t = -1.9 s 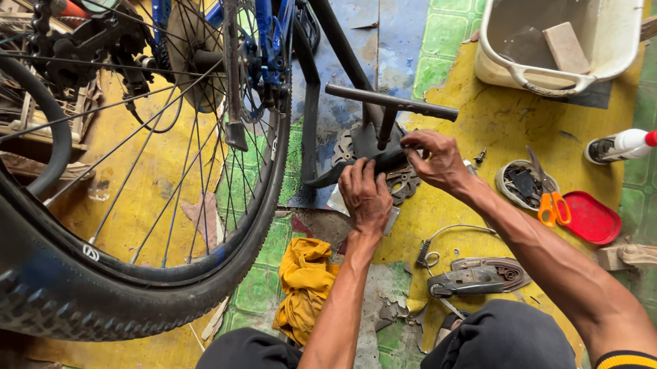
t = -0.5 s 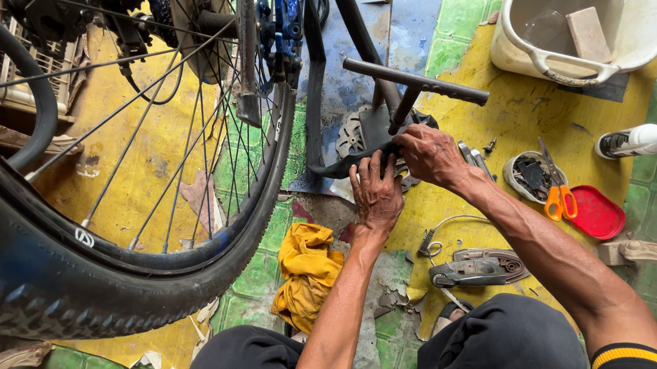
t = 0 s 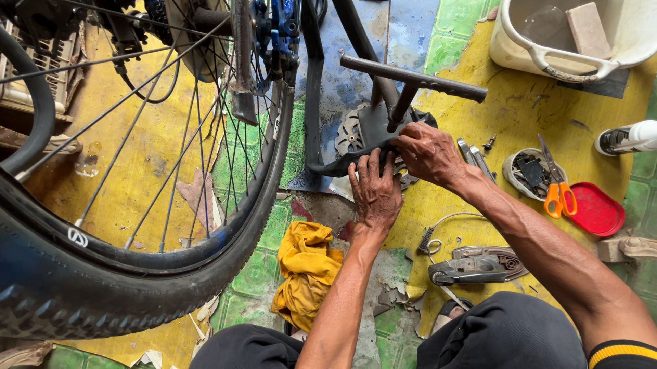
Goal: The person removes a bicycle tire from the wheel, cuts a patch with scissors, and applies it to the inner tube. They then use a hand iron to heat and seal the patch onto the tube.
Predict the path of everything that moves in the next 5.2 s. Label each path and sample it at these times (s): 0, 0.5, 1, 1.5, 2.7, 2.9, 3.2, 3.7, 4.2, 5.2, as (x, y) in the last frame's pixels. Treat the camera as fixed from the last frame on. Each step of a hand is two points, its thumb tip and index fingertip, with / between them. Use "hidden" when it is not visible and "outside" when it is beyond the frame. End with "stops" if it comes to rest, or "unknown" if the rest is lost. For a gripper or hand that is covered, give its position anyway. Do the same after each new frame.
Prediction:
black rubber inner tube: (337, 167) (335, 168) (335, 169) (335, 168) (325, 149) (323, 147) (321, 148) (325, 150) stops
left hand: (395, 177)/(389, 152) (397, 178)/(390, 153) (397, 178)/(389, 154) (390, 173)/(390, 149) (384, 161)/(388, 131) (388, 168)/(386, 132) (388, 169)/(389, 129) (381, 163)/(390, 127) (378, 168)/(389, 130) (371, 163)/(389, 129)
right hand: (402, 149)/(394, 142) (405, 147)/(402, 140) (401, 149)/(398, 143) (399, 146)/(395, 143) (414, 114)/(419, 99) (414, 115)/(423, 98) (454, 31)/(449, 19) (417, 115)/(460, 141) (382, 94)/(435, 120) (384, 95)/(408, 99)

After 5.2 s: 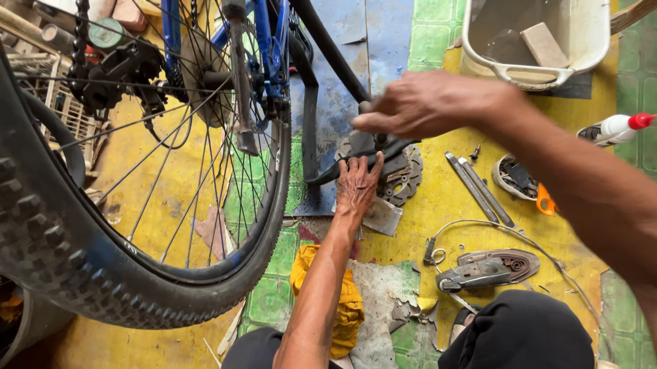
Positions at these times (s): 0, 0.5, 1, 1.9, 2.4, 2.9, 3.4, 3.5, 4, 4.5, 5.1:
metal T-handle press screw: (382, 113) (378, 114) (383, 106) (390, 96) stops
colorful printed foil wrapper: (380, 216) (380, 216) (380, 216) (380, 216) (377, 221) (432, 196) (417, 186) (417, 183) (392, 174) (383, 149) (386, 151)
left hand: (367, 182)/(379, 151) (368, 183)/(377, 157) (366, 184)/(378, 153) (363, 187)/(378, 152) (361, 183)/(378, 152) (362, 183)/(378, 153) (361, 180)/(378, 152) (365, 183)/(378, 152) (370, 187)/(378, 154) (370, 186)/(378, 156) (367, 189)/(371, 163)
right hand: (362, 121)/(386, 122) (346, 136)/(385, 136) (348, 116)/(360, 102) (409, 228)/(416, 223) (381, 215)/(382, 199) (458, 199)/(451, 198) (446, 186)/(439, 183) (448, 183)/(442, 181) (420, 175)/(412, 171) (412, 159)/(392, 151) (414, 164)/(389, 146)

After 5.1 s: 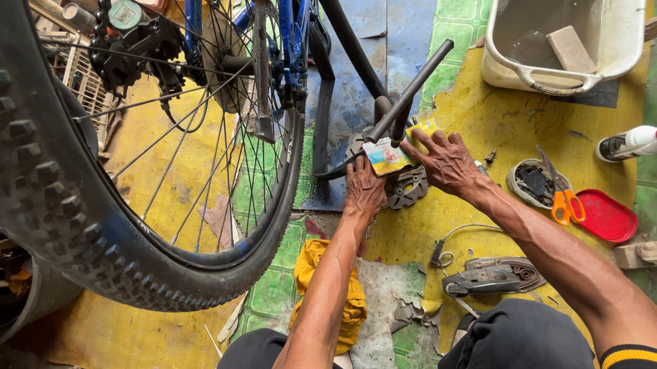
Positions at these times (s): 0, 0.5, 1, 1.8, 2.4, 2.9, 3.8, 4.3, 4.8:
colorful printed foil wrapper: (400, 149) (399, 149) (395, 149) (395, 153) (395, 151) (393, 150) (397, 152) (398, 151) (387, 157)
stripped-down electric hand iron: (494, 278) (494, 278) (494, 278) (494, 278) (494, 278) (494, 278) (498, 280) (524, 257) (467, 168)
left hand: (378, 187)/(383, 161) (380, 185)/(386, 157) (378, 187)/(388, 157) (342, 171)/(347, 157) (418, 177)/(401, 149) (428, 179)/(411, 151) stops
right hand: (428, 164)/(403, 143) (425, 170)/(395, 150) (417, 172)/(394, 149) (420, 177)/(395, 149) (415, 184)/(398, 152) (435, 172)/(406, 139) (511, 279)/(497, 285) (529, 282)/(526, 269) (493, 176)/(506, 174)

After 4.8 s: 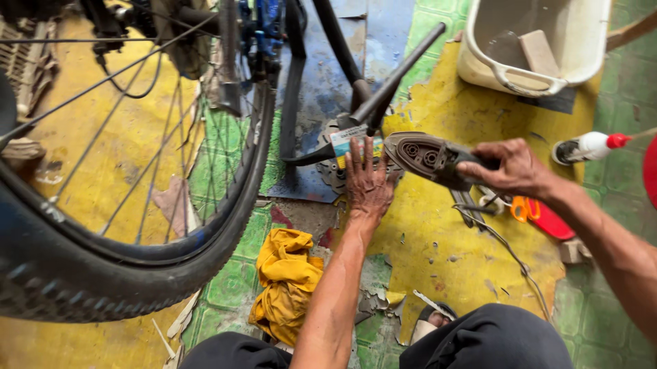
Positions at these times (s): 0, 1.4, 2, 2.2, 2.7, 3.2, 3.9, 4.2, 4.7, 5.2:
black rubber inner tube: (311, 157) (308, 156) (310, 156) (311, 156) (304, 158) (305, 158) (300, 159) stops
colorful printed foil wrapper: (359, 145) (340, 147) (340, 149) (340, 146) hidden hidden (356, 163) (348, 160) stops
stripped-down electric hand iron: (439, 161) (387, 134) stops
left hand: (399, 170)/(387, 143) (394, 176)/(387, 148) (357, 180)/(362, 163) (353, 171)/(352, 160) (371, 162)/(349, 129) (369, 168)/(352, 131) (361, 154)/(348, 142) (338, 138)/(330, 143) (352, 139)/(331, 137) (356, 143)/(337, 145)
right hand: (464, 170)/(474, 169) (410, 116)/(433, 119) (404, 122)/(425, 123) (400, 124)/(433, 122) (397, 125)/(431, 123) (396, 126)/(429, 124) (395, 123)/(433, 120) stops

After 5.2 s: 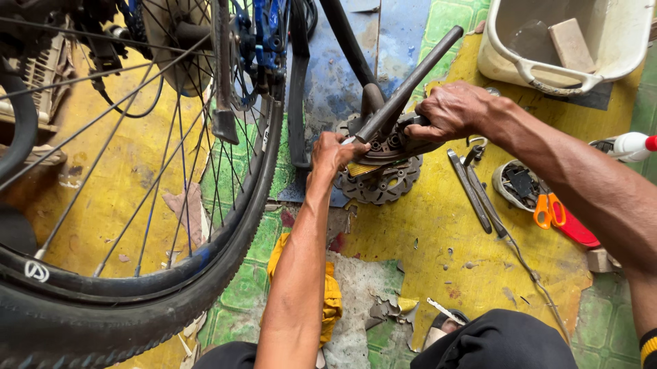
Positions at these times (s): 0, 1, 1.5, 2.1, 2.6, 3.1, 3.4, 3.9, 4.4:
metal T-handle press screw: (411, 83) (394, 93) (407, 84) (409, 88) (403, 94) (402, 89) (402, 89) (406, 84) (401, 93)
left hand: (367, 146)/(348, 148) (372, 143)/(353, 148) (372, 146)/(349, 138) (371, 147)/(347, 137) (368, 141)/(350, 135) (369, 139)/(350, 140) (364, 141)/(347, 150) (364, 141)/(350, 144) (362, 139)/(349, 141)
right hand: (406, 131)/(451, 124) (403, 121)/(365, 92) (404, 74)/(447, 76) (430, 79)/(412, 61) (416, 74)/(448, 108) (430, 93)/(440, 80) (431, 92)/(441, 80) (407, 116)/(407, 74) (405, 91)/(446, 94)

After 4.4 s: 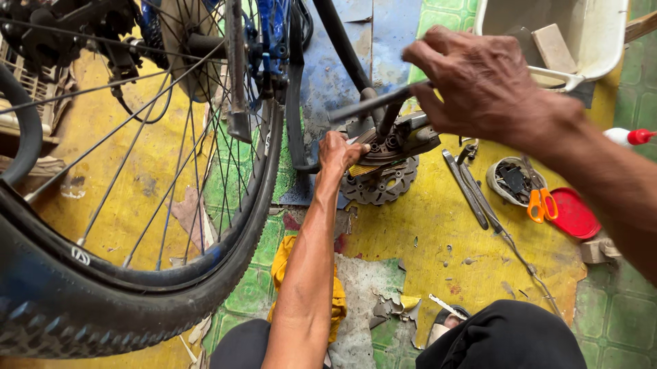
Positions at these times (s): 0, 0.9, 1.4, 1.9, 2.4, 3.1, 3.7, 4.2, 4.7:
left hand: (360, 142)/(347, 145) (366, 138)/(348, 142) (370, 140)/(357, 145) (364, 141)/(352, 145) (370, 142)/(351, 143) stops
right hand: (402, 92)/(441, 95) (397, 152)/(394, 152) (401, 150)/(399, 149) (400, 150)/(399, 147) (400, 149)/(397, 148) (450, 80)/(410, 47) (437, 141)/(398, 141) (474, 98)/(469, 107) (448, 93)/(449, 99)

